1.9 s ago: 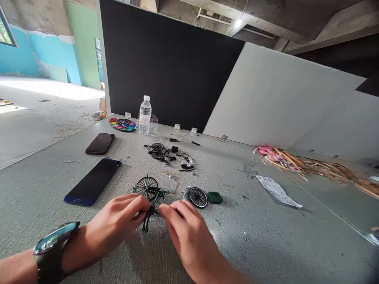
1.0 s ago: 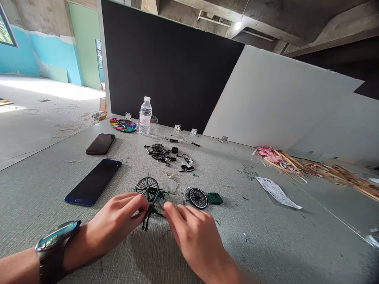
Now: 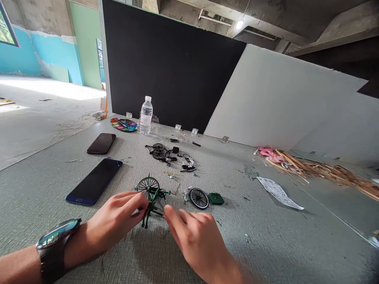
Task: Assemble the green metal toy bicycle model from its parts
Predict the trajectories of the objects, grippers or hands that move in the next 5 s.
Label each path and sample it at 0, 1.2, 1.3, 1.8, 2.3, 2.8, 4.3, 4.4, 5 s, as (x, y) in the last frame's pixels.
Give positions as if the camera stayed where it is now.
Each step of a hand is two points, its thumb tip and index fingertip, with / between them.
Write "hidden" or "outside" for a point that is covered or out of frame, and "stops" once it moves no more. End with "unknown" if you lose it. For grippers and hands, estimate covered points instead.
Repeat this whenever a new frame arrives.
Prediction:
small black-handled screwdriver: (160, 210) (161, 210) (161, 210) (161, 211) (176, 214) (171, 212) (163, 214) (163, 214) (169, 210)
left hand: (144, 203)/(144, 213) (143, 202)/(144, 214) (143, 202)/(144, 213) (143, 205)/(147, 216) (147, 207)/(149, 214) (147, 218)/(149, 229) (144, 206)/(147, 212) (145, 207)/(146, 219) (145, 202)/(147, 210)
right hand: (174, 218)/(166, 212) (177, 222)/(166, 209) (177, 221)/(166, 210) (171, 218)/(164, 221) (172, 213)/(171, 218) (167, 207)/(172, 221) (177, 223)/(166, 219) (173, 219)/(166, 224) (173, 215)/(167, 219)

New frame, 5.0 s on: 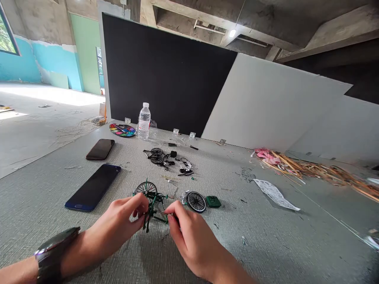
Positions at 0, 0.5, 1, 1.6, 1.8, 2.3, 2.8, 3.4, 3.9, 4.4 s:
green bicycle front fork with fender: (150, 211) (149, 215) (147, 214) (150, 216) (152, 222) (156, 219) (159, 215) (157, 219) (156, 225) (152, 217)
small black-handled screwdriver: (165, 213) (159, 218) (169, 220) (175, 196) (182, 204) (189, 206) (193, 205) (192, 203) (188, 204) (167, 214)
left hand: (142, 205)/(144, 213) (142, 212)/(142, 227) (141, 233)/(146, 234) (150, 213)/(153, 215) (158, 226)/(158, 220) (156, 227)/(160, 217) (155, 221)/(164, 207) (159, 229)/(158, 229) (153, 228)/(155, 242) (146, 216)/(150, 223)
right hand: (169, 217)/(164, 222) (167, 224)/(162, 228) (163, 209)/(163, 225) (173, 199)/(178, 220) (168, 207)/(179, 218) (163, 221)/(185, 220) (166, 214)/(188, 218) (164, 215)/(188, 216) (163, 215)/(185, 216) (171, 217)/(174, 230)

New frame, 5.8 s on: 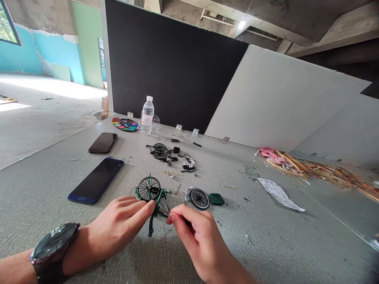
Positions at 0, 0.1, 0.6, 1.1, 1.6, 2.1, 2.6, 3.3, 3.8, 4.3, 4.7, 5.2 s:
green bicycle front fork with fender: (156, 211) (156, 212) (155, 208) (157, 211) (157, 213) (154, 204) (162, 213) (165, 209) (187, 190) (171, 204) (162, 228) (162, 231)
small black-handled screwdriver: (178, 219) (166, 214) (185, 212) (166, 214) (178, 220) (174, 208) (180, 221) (185, 217) (199, 198) hidden hidden hidden
left hand: (149, 214)/(154, 215) (149, 216)/(157, 211) (153, 208)/(157, 209) (152, 215)/(152, 220) (150, 217)/(159, 211) (150, 205)/(149, 211) (157, 216)/(154, 220) (159, 216)/(149, 224) (150, 207)/(140, 213) (155, 217)/(160, 199) (157, 221)/(158, 221) (154, 223)/(161, 221)
right hand: (171, 217)/(168, 230) (170, 210)/(169, 231) (183, 216)/(166, 201) (170, 221)/(162, 227) (168, 213)/(160, 230) (169, 205)/(165, 222) (153, 225)/(175, 224) (161, 220)/(181, 220) (194, 192)/(204, 201) (183, 209)/(198, 223) (182, 206)/(193, 212) (196, 206)/(205, 198)

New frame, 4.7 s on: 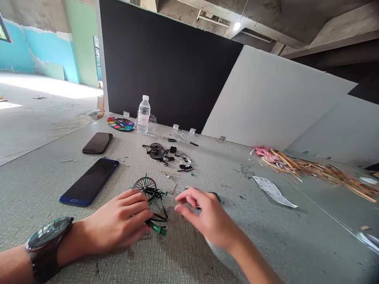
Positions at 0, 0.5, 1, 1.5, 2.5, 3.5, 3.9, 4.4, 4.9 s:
green bicycle front fork with fender: (158, 228) (157, 231) (157, 225) (153, 222) (156, 207) (154, 205) (153, 201) stops
loose black spoked front wheel: (195, 198) (196, 198) (199, 187) (179, 203) (167, 212) (162, 215) (159, 215) stops
left hand: (152, 221)/(153, 221) (149, 223)/(156, 221) (151, 226)/(148, 227) (148, 212)/(156, 216) (156, 215)/(153, 226) (155, 217)/(153, 225) (156, 215)/(148, 225) (156, 215)/(149, 223) (157, 214)/(144, 226)
right hand: (178, 205)/(189, 211) (192, 206)/(201, 197) (199, 187)/(208, 194) (179, 204)/(197, 213) (166, 213)/(189, 218) (168, 210)/(185, 219) (171, 206)/(186, 216) (169, 207)/(186, 215) (199, 181)/(199, 196)

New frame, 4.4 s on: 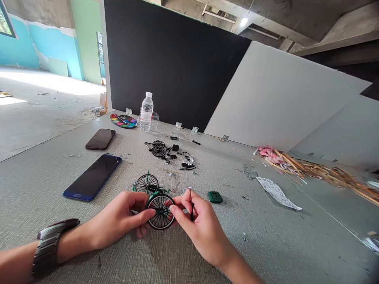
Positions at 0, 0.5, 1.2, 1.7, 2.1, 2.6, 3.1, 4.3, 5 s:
left hand: (159, 212)/(152, 220) (160, 212)/(147, 223) (160, 219)/(146, 223) (159, 222)/(146, 224) (159, 217)/(146, 223) (159, 219)/(147, 223) (160, 217)/(146, 223) stops
right hand: (173, 205)/(190, 214) (203, 180)/(202, 195) (202, 190)/(199, 193) (195, 198)/(196, 203) (199, 186)/(193, 187) (185, 197)/(184, 199) (191, 193)/(189, 199) (171, 205)/(170, 207) (194, 186)/(192, 191)

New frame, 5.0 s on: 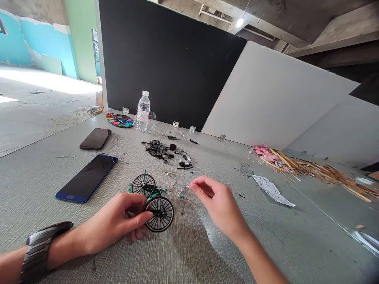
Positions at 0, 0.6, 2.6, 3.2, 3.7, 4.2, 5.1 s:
green bicycle front fork with fender: (152, 200) (152, 201) hidden (154, 237) stops
loose black spoked front wheel: (159, 214) (159, 215) hidden (160, 258) (160, 258) (159, 261) (160, 258)
right hand: (191, 185)/(189, 190) (196, 186)/(190, 189) (185, 195)/(172, 188) (208, 188)/(201, 183) (180, 170)/(178, 172) (174, 149)/(171, 153) (237, 275)/outside

